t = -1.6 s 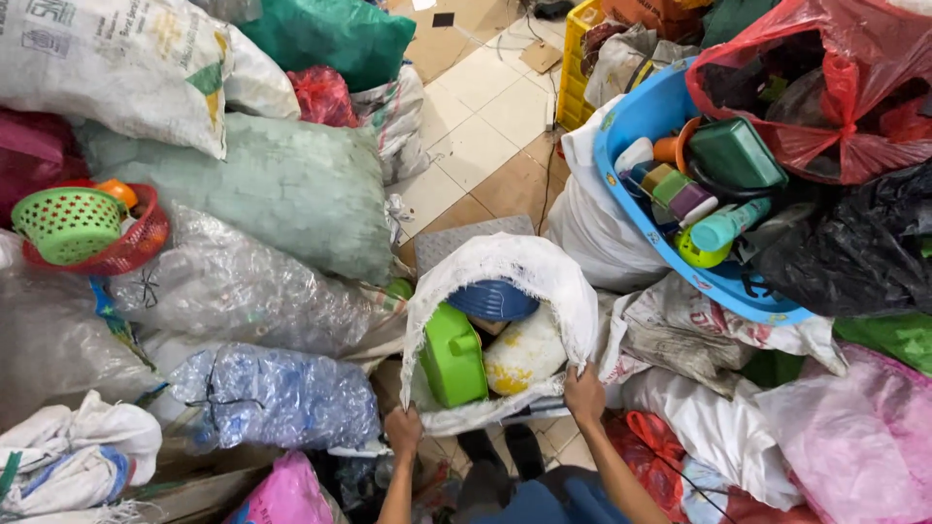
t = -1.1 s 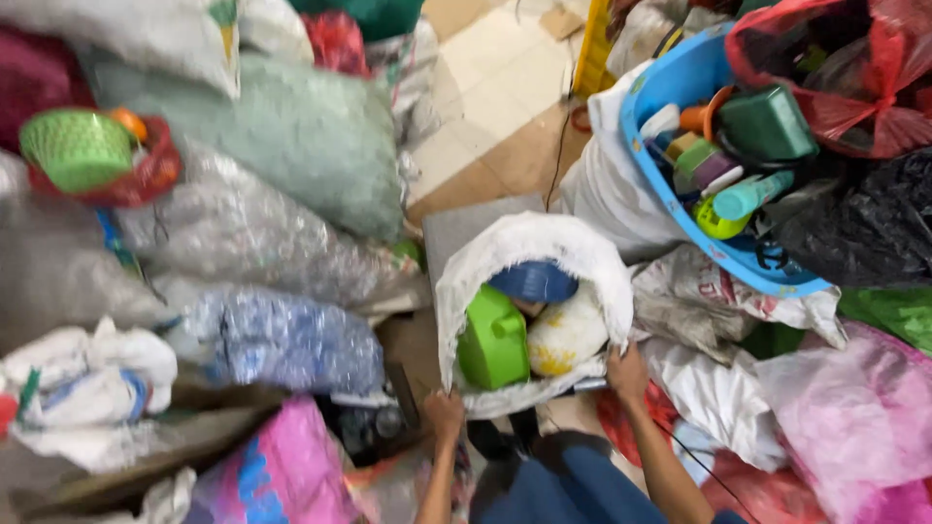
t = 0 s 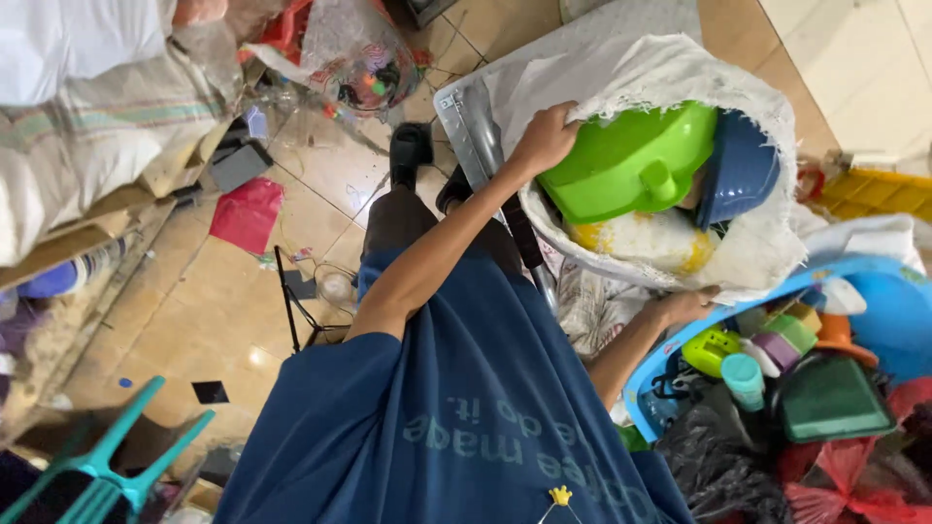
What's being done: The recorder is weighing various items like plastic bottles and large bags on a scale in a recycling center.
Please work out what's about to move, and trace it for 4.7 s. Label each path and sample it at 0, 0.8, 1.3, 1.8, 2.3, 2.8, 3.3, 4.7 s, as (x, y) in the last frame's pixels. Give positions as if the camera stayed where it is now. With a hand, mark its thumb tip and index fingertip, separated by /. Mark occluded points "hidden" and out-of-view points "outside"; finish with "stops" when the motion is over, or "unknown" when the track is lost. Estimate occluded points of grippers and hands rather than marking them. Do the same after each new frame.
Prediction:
white woven sack of plastic containers: (655, 167) (678, 18) (356, 231) outside (0, 422) (183, 262) (167, 263) (316, 161)
metal platform trolley: (561, 65) (561, 65) (561, 65) (561, 65) (561, 65) (561, 65) (561, 65) (694, 92)
left hand: (582, 121)/(581, 104) outside unknown

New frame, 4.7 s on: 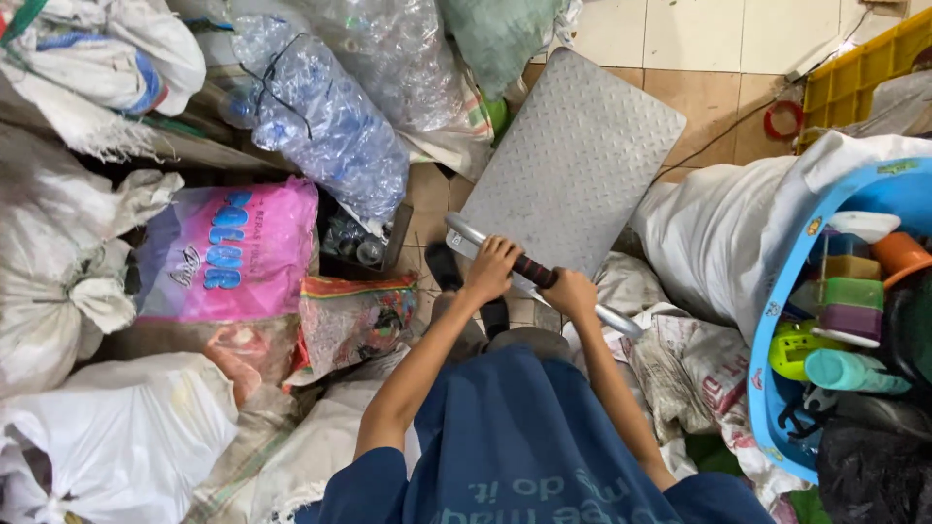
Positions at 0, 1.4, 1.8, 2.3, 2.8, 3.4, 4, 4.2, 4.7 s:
metal platform trolley: (575, 167) (601, 127) stops
red basket with green basket and orange cup: hidden outside outside (574, 173) (546, 222) (566, 206) (574, 206) stops
tied clear bundle of plastic bottles: (386, 51) (386, 51) (386, 51) (386, 51) (386, 51) (386, 51) outside outside outside
left hand: (508, 270)/(519, 251) outside outside (518, 125)/(517, 138) (505, 193)/(506, 208) (507, 125)/(501, 125) outside outside outside
right hand: (539, 289)/(551, 282) outside outside (625, 193)/(638, 186) (591, 240)/(602, 234) (585, 203)/(588, 198) (471, 85)/(471, 78) (469, 71)/(468, 64) outside

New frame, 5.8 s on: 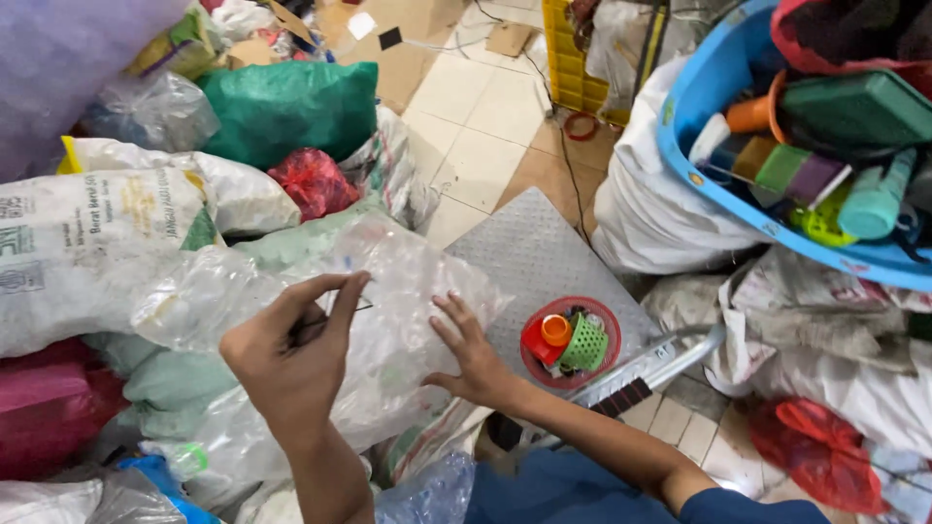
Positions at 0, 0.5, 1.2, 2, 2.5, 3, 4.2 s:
metal platform trolley: (546, 277) (546, 277) (546, 277) (530, 242) (518, 268) (517, 282) (473, 184)
tied clear bundle of plastic bottles: (357, 342) (462, 225) (537, 290) (554, 310) stops
left hand: (358, 281)/(335, 279) (532, 203)/(518, 202) (578, 285)/(578, 264) (531, 393)/(527, 380) (558, 431)/(552, 408) (556, 426)/(546, 419) (460, 285)/(454, 277)
right hand: (425, 386)/(429, 321) (514, 258)/(527, 207) (575, 297)/(582, 256) (613, 348)/(610, 338) (642, 389)/(626, 356) (633, 397)/(628, 363) (519, 256)/(529, 233)

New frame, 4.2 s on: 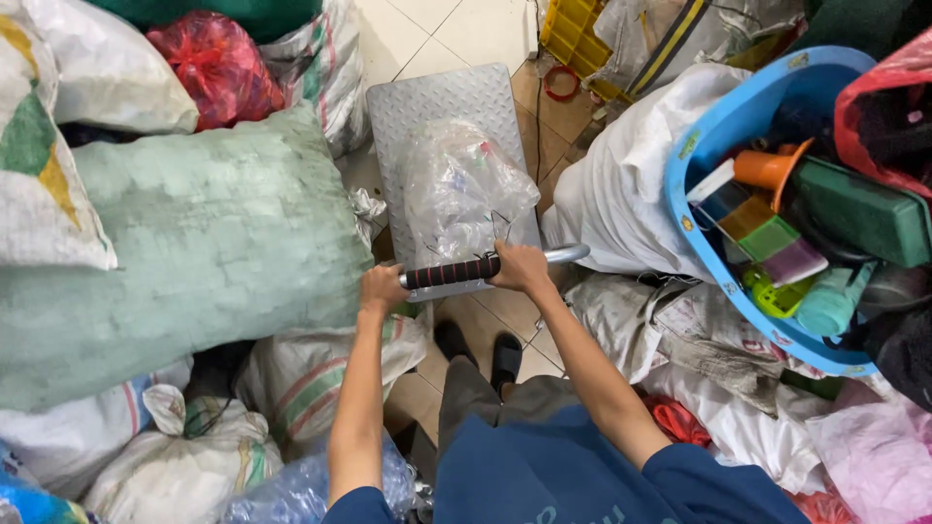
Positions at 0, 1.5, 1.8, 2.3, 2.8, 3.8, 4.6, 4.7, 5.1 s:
metal platform trolley: (451, 175) outside outside outside outside outside stops
tied clear bundle of plastic bottles: (463, 189) (463, 189) (463, 189) (463, 189) (463, 189) outside outside outside outside
left hand: (409, 285)/(403, 273) (396, 9)/(392, 1) outside outside outside outside outside outside outside
right hand: (487, 277)/(504, 253) outside outside outside outside outside outside outside outside

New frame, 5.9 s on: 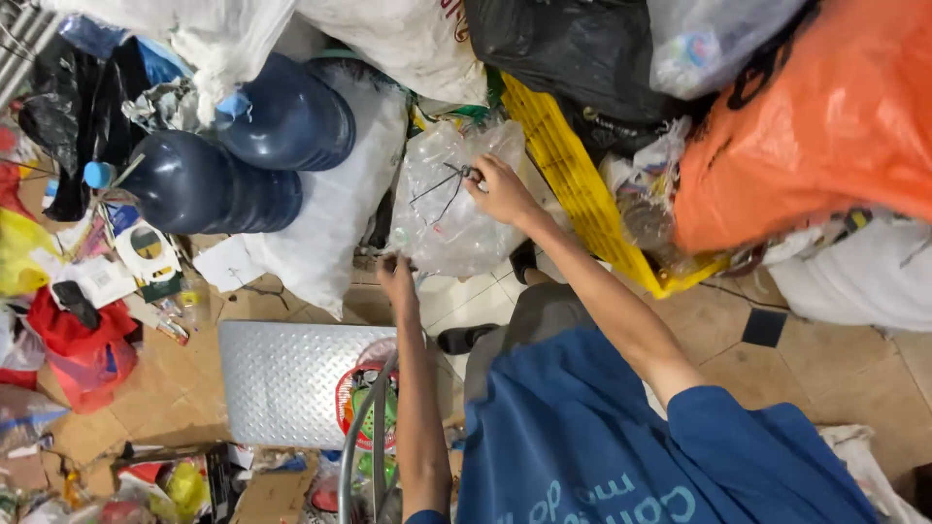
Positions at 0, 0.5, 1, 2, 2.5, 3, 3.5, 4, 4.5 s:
metal platform trolley: (299, 381) (299, 381) (299, 381) (323, 414) (315, 383) stops
red basket with green basket and orange cup: (370, 405) (370, 405) (370, 405) (370, 405) (383, 437) (428, 408) (394, 403) (316, 457) (352, 428)
tied clear bundle of plastic bottles: (454, 196) (456, 136) (456, 128) (446, 134) stops
left hand: (401, 253)/(400, 252) (462, 200)/(440, 187) (451, 221)/(426, 210) outside (372, 467)/(367, 478) (400, 466)/(405, 477) (355, 462)/(367, 457) outside (294, 518)/(296, 500)
right hand: (463, 182)/(476, 177) (483, 110)/(489, 88) (449, 215)/(448, 186) (374, 498)/(356, 480) (374, 443)/(375, 438) (414, 386)/(409, 370) (377, 377)/(363, 375) (318, 435)/(303, 427) (396, 420)/(390, 394)

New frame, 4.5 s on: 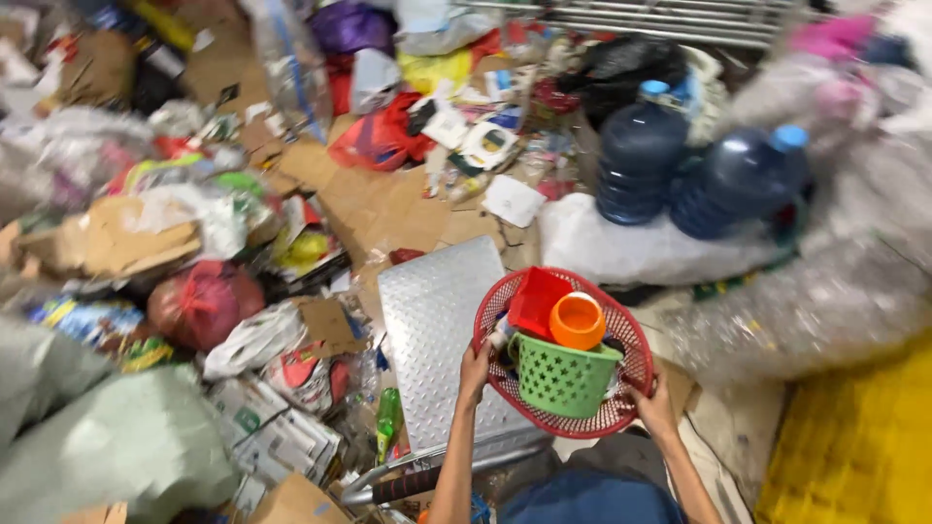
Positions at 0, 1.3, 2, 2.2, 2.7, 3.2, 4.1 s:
metal platform trolley: (444, 342) (444, 342) (444, 342) (444, 342) (444, 342) (532, 375) (458, 369)
red basket with green basket and orange cup: (564, 352) outside outside outside outside hidden hidden
left hand: (487, 340)/(490, 335) outside outside outside (816, 397)/(786, 371) (533, 459)/(513, 442) (451, 456)/(441, 453)
right hand: (629, 385)/(644, 368) outside outside outside (838, 383)/(840, 371) (616, 441)/(607, 406) (539, 424)/(538, 414)

